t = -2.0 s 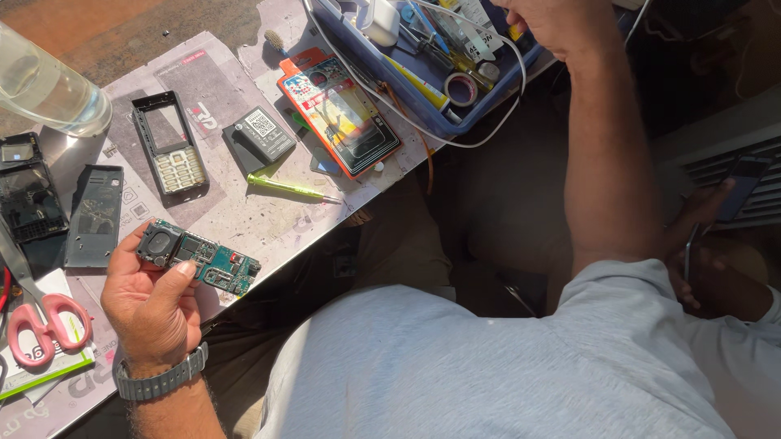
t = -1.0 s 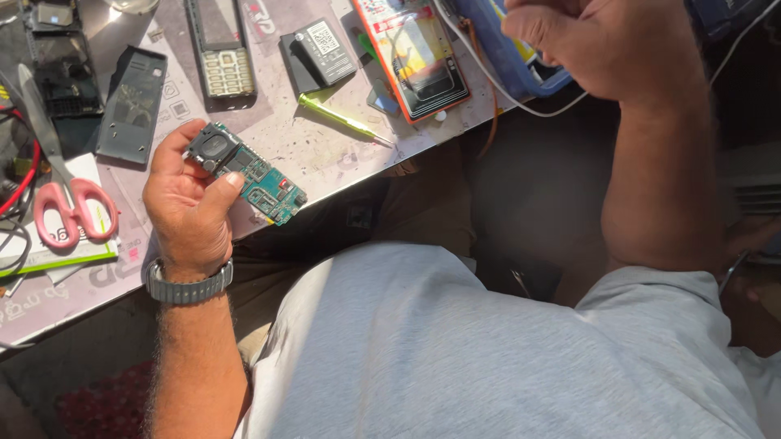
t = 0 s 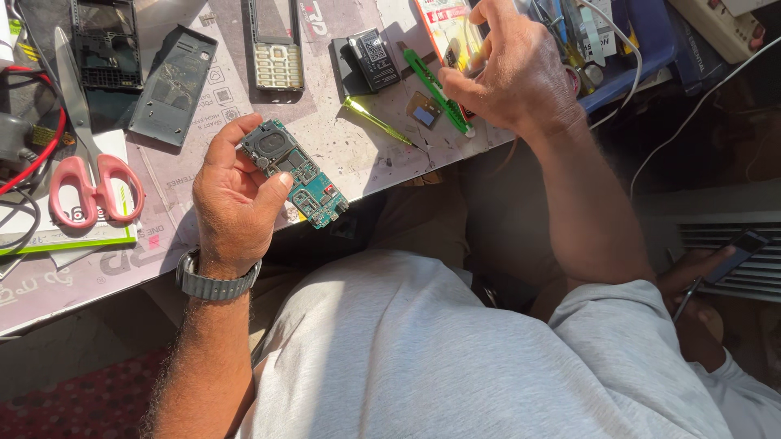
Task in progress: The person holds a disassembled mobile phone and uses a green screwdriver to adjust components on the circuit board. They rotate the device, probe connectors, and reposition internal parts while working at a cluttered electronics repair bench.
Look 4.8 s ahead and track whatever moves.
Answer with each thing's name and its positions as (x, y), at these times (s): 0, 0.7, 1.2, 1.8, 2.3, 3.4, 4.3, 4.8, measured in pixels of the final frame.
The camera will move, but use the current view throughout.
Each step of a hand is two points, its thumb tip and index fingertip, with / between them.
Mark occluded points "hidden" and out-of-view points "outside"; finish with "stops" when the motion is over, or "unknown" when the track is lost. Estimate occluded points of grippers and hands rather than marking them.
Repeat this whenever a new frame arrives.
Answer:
green phone circuit board: (294, 173) (299, 172) (303, 173) (304, 170) (307, 175) (315, 184) stops
green utility knife: (437, 90) (437, 90) (431, 81) (416, 91) (372, 82) (296, 183) (287, 195) (305, 187)
orange blister package: (461, 43) (460, 25) (444, 48) stops
left hand: (285, 178)/(259, 119) (290, 177)/(263, 118) (295, 176)/(268, 117) (299, 176)/(268, 118) (302, 181)/(271, 123) (308, 187)/(283, 133) stops
right hand: (449, 79)/(476, 28) (457, 42)/(477, 25) (439, 73)/(443, 67) (439, 86)/(440, 66) (462, 70)/(462, 23) (341, 185)/(337, 165) (353, 194)/(341, 173) (355, 189)/(352, 168)

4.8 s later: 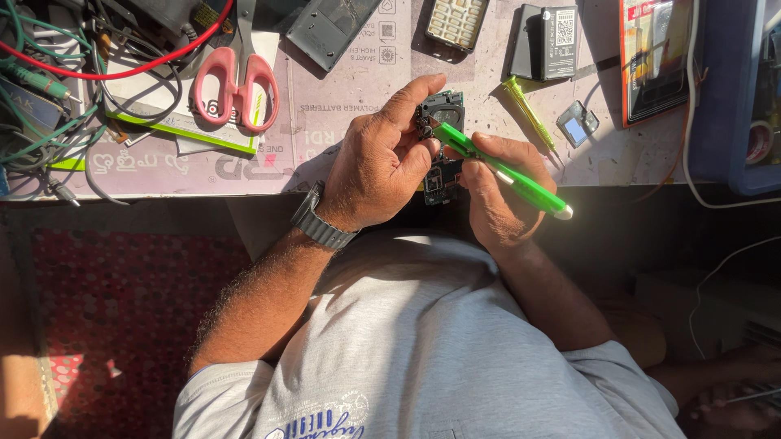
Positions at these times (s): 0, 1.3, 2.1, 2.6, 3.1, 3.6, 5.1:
green utility knife: (502, 169) (499, 192) (507, 181) (500, 187) (523, 157) (552, 147) (510, 131)
right hand: (475, 164)/(483, 141) (464, 175)/(476, 160) (473, 170)/(484, 150) (462, 166)/(476, 151) (489, 154)/(495, 133) (526, 146)/(529, 119) (447, 133)/(485, 101)

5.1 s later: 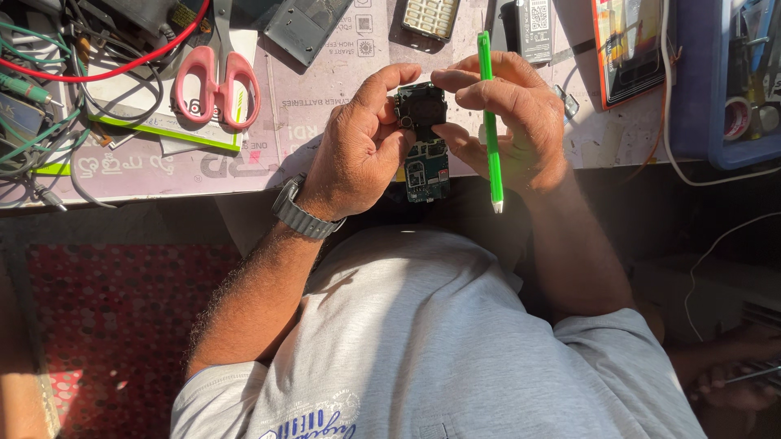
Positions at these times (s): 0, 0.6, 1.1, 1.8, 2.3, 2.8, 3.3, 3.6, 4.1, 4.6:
green phone circuit board: (423, 141) (426, 140) (432, 140) (436, 147) stops
green utility knife: (491, 122) (501, 129) (518, 154) (530, 180) (541, 186) (522, 187) stops
left hand: (404, 132)/(415, 68) (403, 140)/(417, 67) (419, 151)/(421, 86) (420, 159)/(423, 101) (417, 166)/(425, 111) (420, 163)/(424, 112) (424, 159)/(420, 107) stops
right hand: (430, 128)/(463, 93) (434, 132)/(477, 106) (445, 142)/(500, 133) (454, 161)/(515, 163) (460, 168)/(531, 172) (444, 172)/(507, 171) (450, 168)/(507, 169) stops

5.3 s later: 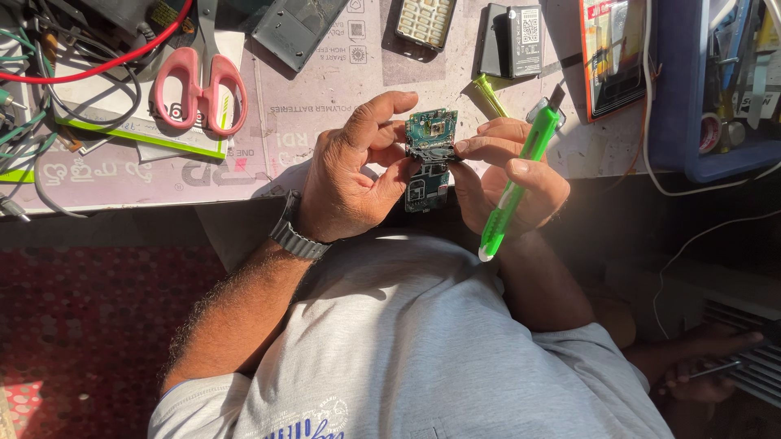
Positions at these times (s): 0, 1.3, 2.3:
green utility knife: (521, 178) (526, 137) (487, 198)
left hand: (413, 165)/(409, 93) (408, 154)/(407, 84) (405, 140)/(406, 92)
right hand: (448, 164)/(517, 158) (446, 143)/(516, 112) (453, 165)/(461, 158)

